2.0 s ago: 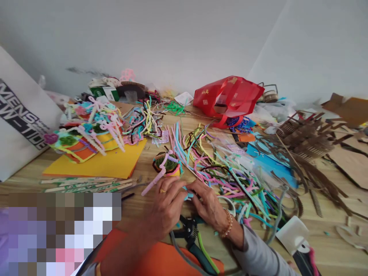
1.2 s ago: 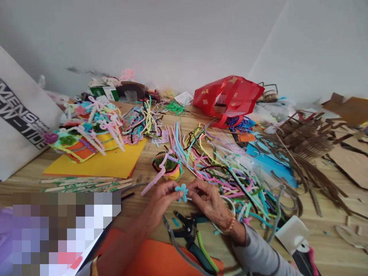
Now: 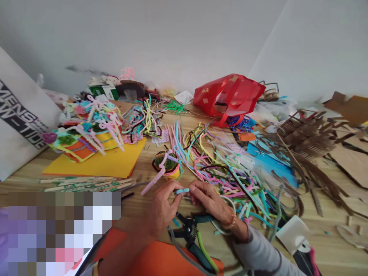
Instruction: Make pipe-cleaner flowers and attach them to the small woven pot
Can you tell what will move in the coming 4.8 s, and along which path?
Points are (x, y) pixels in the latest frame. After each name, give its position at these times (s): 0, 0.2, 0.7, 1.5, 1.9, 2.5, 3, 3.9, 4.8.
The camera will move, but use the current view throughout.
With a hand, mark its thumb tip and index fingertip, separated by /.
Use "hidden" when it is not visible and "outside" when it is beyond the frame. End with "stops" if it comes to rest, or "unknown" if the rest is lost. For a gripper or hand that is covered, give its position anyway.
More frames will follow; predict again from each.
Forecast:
light blue pipe-cleaner flower: (182, 192) (187, 195) (183, 193) (182, 196) (183, 195) (186, 201) (184, 193) stops
left hand: (182, 191)/(185, 194) (180, 195)/(188, 198) (186, 194)/(184, 197) (186, 197)/(185, 198) (189, 195)/(187, 200) (190, 201)/(193, 204) (187, 195)/(190, 198) (185, 196)/(184, 200) (183, 197)/(185, 198)
right hand: (191, 187)/(191, 200) (189, 190)/(190, 199) (189, 192)/(189, 198) (188, 195)/(187, 197) (185, 195)/(186, 194) (188, 194)/(189, 197) (188, 190)/(188, 193) (187, 194)/(187, 194) (187, 197)/(181, 193)

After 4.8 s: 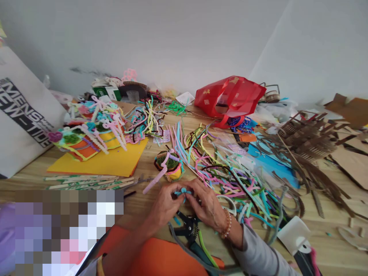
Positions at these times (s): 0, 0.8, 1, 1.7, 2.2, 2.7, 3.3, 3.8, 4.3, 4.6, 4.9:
left hand: (184, 195)/(186, 197) (185, 187)/(185, 188) (185, 188)/(185, 187) (185, 191)/(187, 192) (187, 189)/(187, 192) (186, 188)/(187, 190) (187, 191)/(187, 195) (191, 191)/(190, 190) (189, 188)/(189, 188) (187, 187)/(185, 193) (187, 188)/(187, 190)
right hand: (188, 195)/(182, 191) (186, 193)/(186, 194) (186, 193)/(185, 197) (190, 191)/(190, 192) (188, 190)/(190, 192) (188, 194)/(191, 200) (187, 194)/(191, 201) (189, 189)/(191, 187) (188, 183)/(190, 184) (188, 186)/(188, 187) (187, 188)/(188, 189)

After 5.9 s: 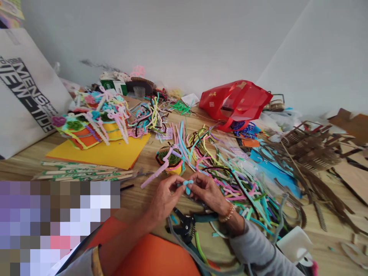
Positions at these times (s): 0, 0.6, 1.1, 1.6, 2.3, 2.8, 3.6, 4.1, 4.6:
right hand: (187, 185)/(189, 187) (187, 186)/(189, 189) (195, 175)/(192, 182) (194, 177)/(191, 183) (189, 184)/(191, 188) (188, 186)/(187, 187) (190, 182)/(190, 184) stops

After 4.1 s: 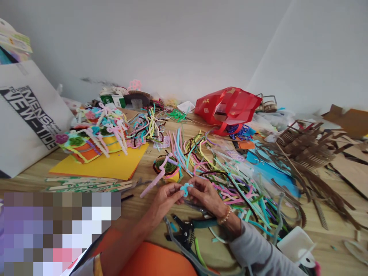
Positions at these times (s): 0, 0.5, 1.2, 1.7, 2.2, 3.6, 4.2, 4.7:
light blue pipe-cleaner flower: (186, 189) (186, 192) (184, 194) (185, 192) (189, 185) (175, 162) (175, 163) (174, 165)
left hand: (186, 193)/(185, 194) (186, 192)/(184, 199) (185, 195)/(183, 200) (184, 195)/(185, 197) (172, 187)/(168, 176) (168, 173)/(163, 155) stops
right hand: (186, 188)/(187, 189) (187, 189)/(187, 191) (186, 193)/(187, 196) (187, 190)/(188, 193) (192, 182)/(191, 185) (180, 161)/(174, 162) stops

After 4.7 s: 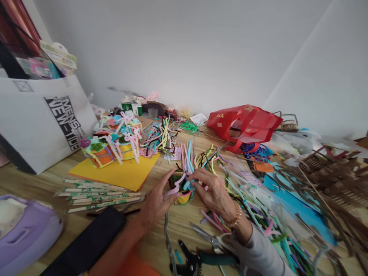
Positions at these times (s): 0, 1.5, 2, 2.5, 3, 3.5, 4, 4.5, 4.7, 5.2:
left hand: (180, 192)/(175, 170) (178, 192)/(174, 170) (180, 192)/(176, 171) (179, 188)/(178, 171) (180, 188)/(178, 171) (183, 185)/(179, 170) (184, 185)/(181, 170) (184, 184)/(178, 169) (183, 188)/(176, 168) (174, 197)/(167, 180)
right hand: (193, 183)/(187, 183) (190, 182)/(188, 182) (190, 183)/(185, 184) (190, 184)/(185, 185) (188, 184)/(184, 186) (188, 187)/(184, 185) (187, 186)/(184, 186) (187, 184)/(185, 180) (204, 170)/(201, 169) (218, 169)/(214, 172)

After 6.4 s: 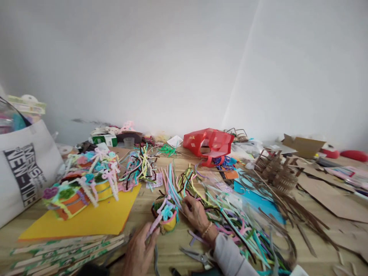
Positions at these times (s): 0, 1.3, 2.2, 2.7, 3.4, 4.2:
long pale green pipe cleaner: hidden hidden hidden hidden (187, 162) (120, 216)
left hand: (159, 227)/(158, 231) (151, 231)/(154, 238) (185, 270)/outside (182, 271)/outside (182, 252)/(183, 264) (173, 221)/(172, 231)
right hand: (185, 205)/(183, 206) (190, 199)/(188, 195) (184, 201)/(185, 204) (173, 185)/(173, 181) (190, 178)/(187, 181) (179, 239)/(178, 233)

